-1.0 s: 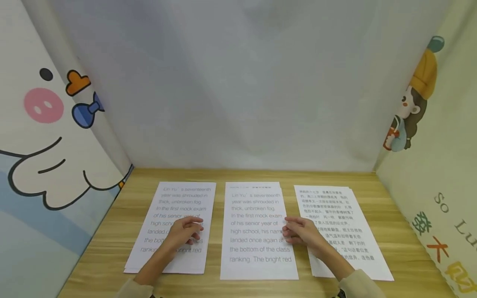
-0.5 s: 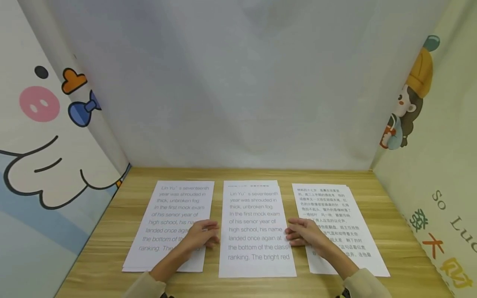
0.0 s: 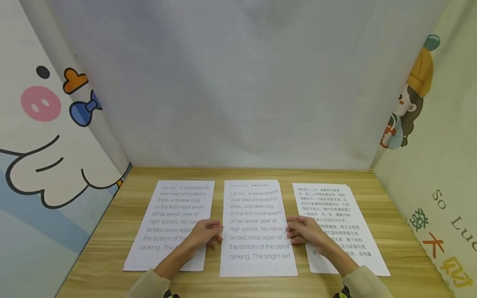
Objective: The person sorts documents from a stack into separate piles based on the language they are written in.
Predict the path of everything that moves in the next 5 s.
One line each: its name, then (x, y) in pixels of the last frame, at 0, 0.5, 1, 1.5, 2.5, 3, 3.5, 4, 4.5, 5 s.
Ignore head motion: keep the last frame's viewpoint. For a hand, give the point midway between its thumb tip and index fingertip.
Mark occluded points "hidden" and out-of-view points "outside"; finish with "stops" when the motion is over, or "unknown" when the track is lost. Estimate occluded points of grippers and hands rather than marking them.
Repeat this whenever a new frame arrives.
white sheet with English text: (256, 226) (256, 225) (257, 215) (256, 222) (251, 216) (240, 215) (227, 215) (212, 217) (193, 218) (181, 212)
left hand: (219, 221) (221, 221) (220, 218) (222, 210) (217, 209) (207, 208) (194, 209) (180, 211) (162, 214) (151, 208)
right hand: (282, 217) (280, 217) (282, 215) (282, 217) (279, 214) (268, 215) (256, 215) (243, 216) (224, 216) (211, 213)

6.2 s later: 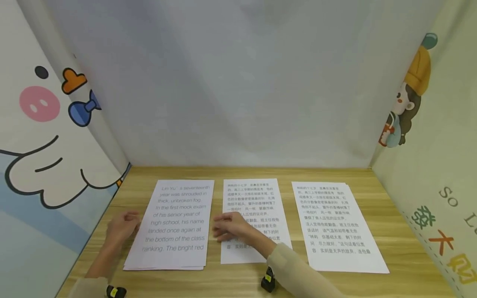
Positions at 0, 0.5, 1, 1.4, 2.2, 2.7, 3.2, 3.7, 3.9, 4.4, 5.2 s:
left hand: (142, 212) (171, 208) (204, 219) (217, 225) (220, 219) (228, 217) (230, 213) (233, 210) (231, 210) (231, 210) (223, 216)
right hand: (213, 217) (238, 213) (265, 213) (279, 214) (280, 214) (278, 222) (277, 223) (277, 223) (278, 223) (279, 223) (278, 213)

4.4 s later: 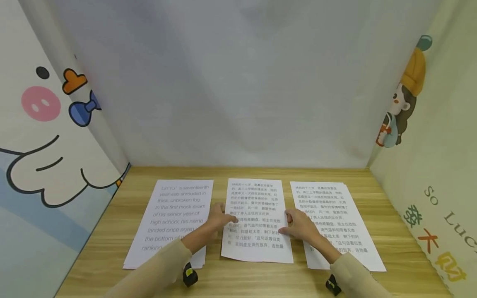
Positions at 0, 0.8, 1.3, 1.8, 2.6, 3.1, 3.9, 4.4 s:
white sheet with Chinese text: (256, 218) (250, 215) (250, 221) (254, 220) (273, 218) (294, 219) (326, 214) (332, 216)
left hand: (230, 209) (222, 216) (221, 220) (224, 220) (243, 219) (261, 220) (292, 213) (296, 216)
right hand: (277, 222) (276, 213) (275, 213) (279, 213) (297, 210) (317, 212) (345, 208) (347, 210)

